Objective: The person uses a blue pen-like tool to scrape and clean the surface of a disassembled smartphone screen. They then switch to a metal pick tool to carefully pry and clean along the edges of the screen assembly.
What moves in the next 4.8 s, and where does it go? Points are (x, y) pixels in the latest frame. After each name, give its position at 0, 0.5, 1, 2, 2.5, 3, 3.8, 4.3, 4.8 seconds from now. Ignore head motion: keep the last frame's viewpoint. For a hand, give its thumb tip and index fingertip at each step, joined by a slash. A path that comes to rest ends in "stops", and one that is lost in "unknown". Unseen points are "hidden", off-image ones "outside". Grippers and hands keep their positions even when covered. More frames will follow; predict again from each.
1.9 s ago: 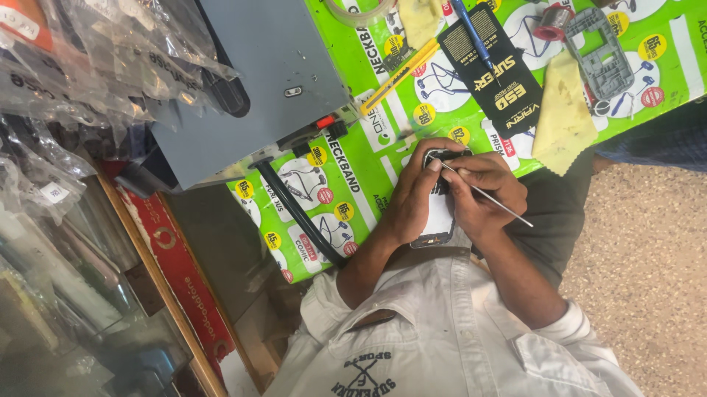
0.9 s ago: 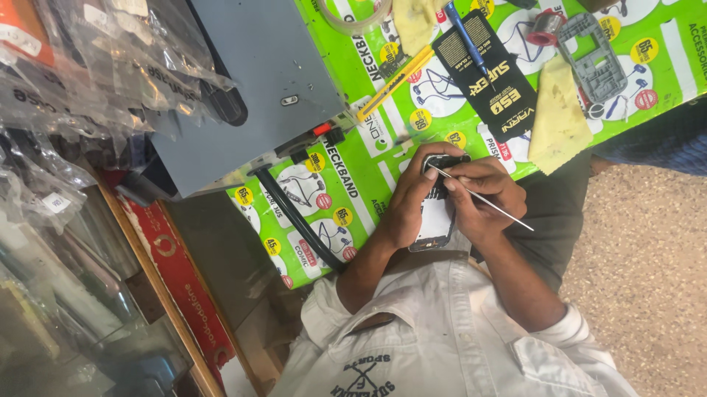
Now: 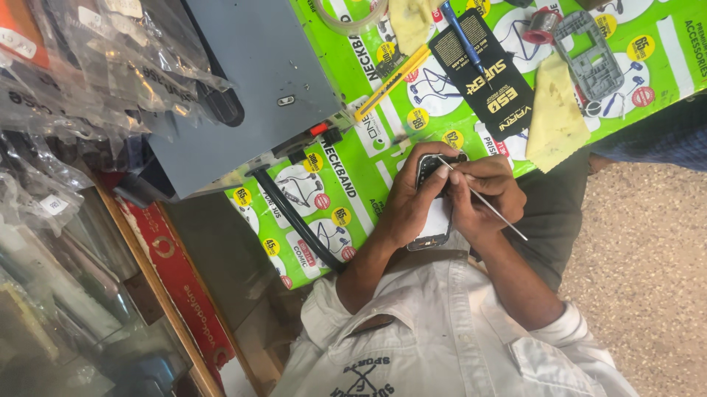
disassembled smartphone: (433, 202) (431, 201) (428, 197) (430, 194) (420, 187) (407, 177) stops
thin metal pick tool: (483, 200) (479, 201) (475, 206) (489, 202) (484, 220) (507, 219) (487, 237) (492, 230) (489, 216)
left hand: (445, 169)/(453, 153) (445, 170)/(458, 150) (450, 168)/(452, 147) (440, 162)/(445, 140) (420, 157)/(419, 125) (397, 150)/(377, 125) (400, 149)/(385, 131) stops
right hand: (453, 169)/(471, 180) (451, 170)/(467, 181) (457, 165)/(469, 183) (462, 161)/(473, 178) (456, 189)/(467, 198) (477, 199)/(505, 198) (457, 208)/(482, 225) (453, 201)/(480, 221) (448, 188)/(474, 209)

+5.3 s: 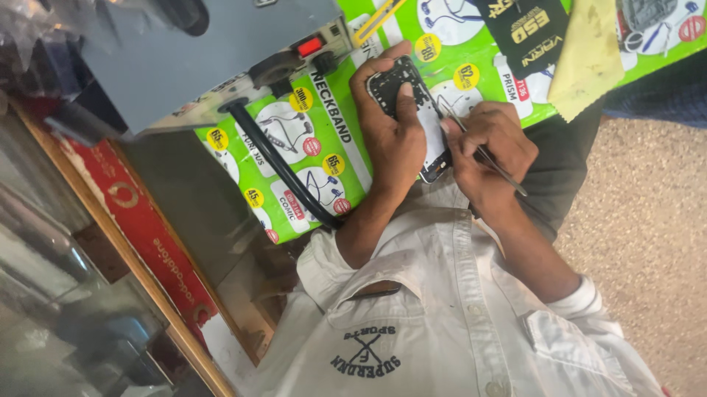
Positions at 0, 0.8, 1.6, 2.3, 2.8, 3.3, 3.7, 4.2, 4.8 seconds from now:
thin metal pick tool: (486, 156) (500, 184) (498, 174) (498, 182) (488, 171) (491, 174) (496, 158) (505, 157) (519, 145)
right hand: (444, 124)/(469, 148) (458, 145)/(485, 177) (455, 143)/(485, 174) (457, 148)/(487, 180) (449, 138)/(474, 170) (451, 140)/(480, 172) (452, 136)/(486, 163) (459, 138)/(494, 163) (461, 134)/(503, 154)

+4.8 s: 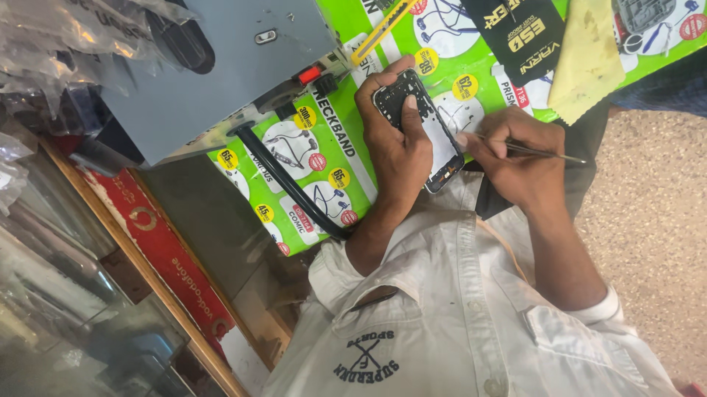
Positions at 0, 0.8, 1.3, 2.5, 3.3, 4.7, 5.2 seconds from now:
thin metal pick tool: (524, 149) (530, 167) (529, 159) (528, 150) (525, 136) (517, 199) (511, 204)
right hand: (464, 140)/(507, 158) (474, 153)/(515, 173) (472, 149)/(515, 169) (468, 138)/(506, 159) (465, 128)/(506, 147) (482, 182)/(490, 174) (482, 181)/(491, 183)

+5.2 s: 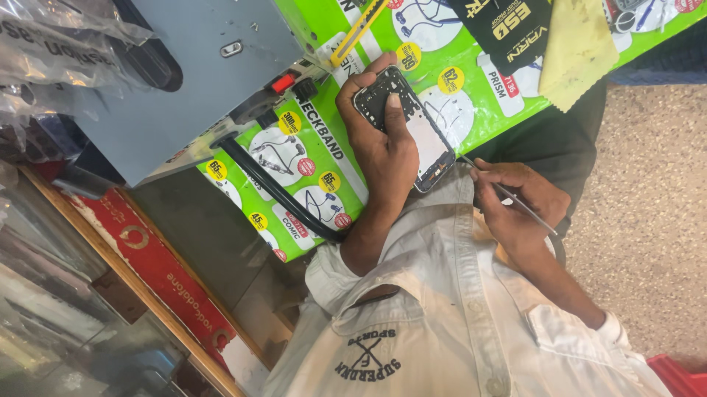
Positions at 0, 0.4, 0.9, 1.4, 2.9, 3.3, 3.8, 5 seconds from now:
thin metal pick tool: (509, 195) (510, 197) (506, 199) (499, 199) (517, 188) (501, 192) (501, 187) (495, 194)
right hand: (478, 173)/(487, 175) (475, 177)/(486, 179) (476, 175)/(480, 174) (468, 172)/(477, 178) (471, 169)/(490, 166) (464, 165)/(479, 174) (459, 159)/(474, 165) (463, 170)/(478, 179)

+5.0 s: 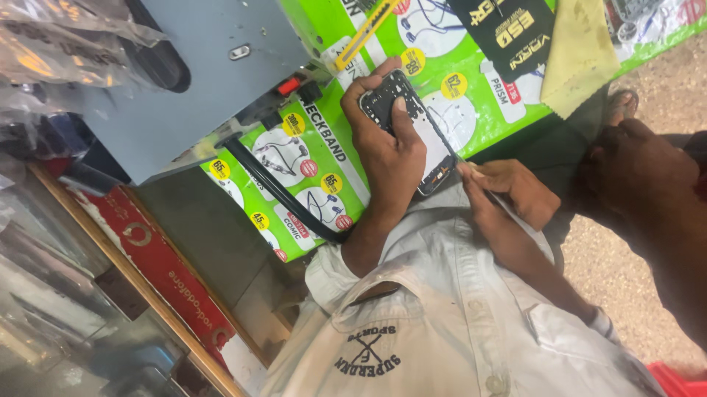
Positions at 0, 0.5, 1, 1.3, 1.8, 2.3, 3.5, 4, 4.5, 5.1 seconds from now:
disassembled smartphone: (409, 133) (410, 133) (409, 133) (409, 134) (409, 133) (402, 137) (388, 134) (391, 133) (396, 132) (400, 134)
thin metal pick tool: (495, 200) (497, 199) (505, 196) (501, 197) (543, 178) hidden (443, 147) (448, 147) hidden hidden
left hand: (400, 99)/(380, 79) (401, 101)/(380, 79) (400, 101)/(378, 79) (401, 101)/(379, 81) (401, 102)/(379, 80) (389, 100)/(367, 84) (374, 102)/(352, 86) (379, 104)/(356, 85) (385, 104)/(363, 85) (387, 104)/(366, 87)
right hand: (464, 175)/(478, 184) (462, 171)/(480, 180) (464, 169)/(479, 175) (464, 170)/(479, 178) (504, 156)/(517, 164) (449, 165)/(451, 145) (434, 153)/(434, 123) (438, 150)/(434, 128) (437, 138)/(447, 126) (456, 133)/(457, 129)

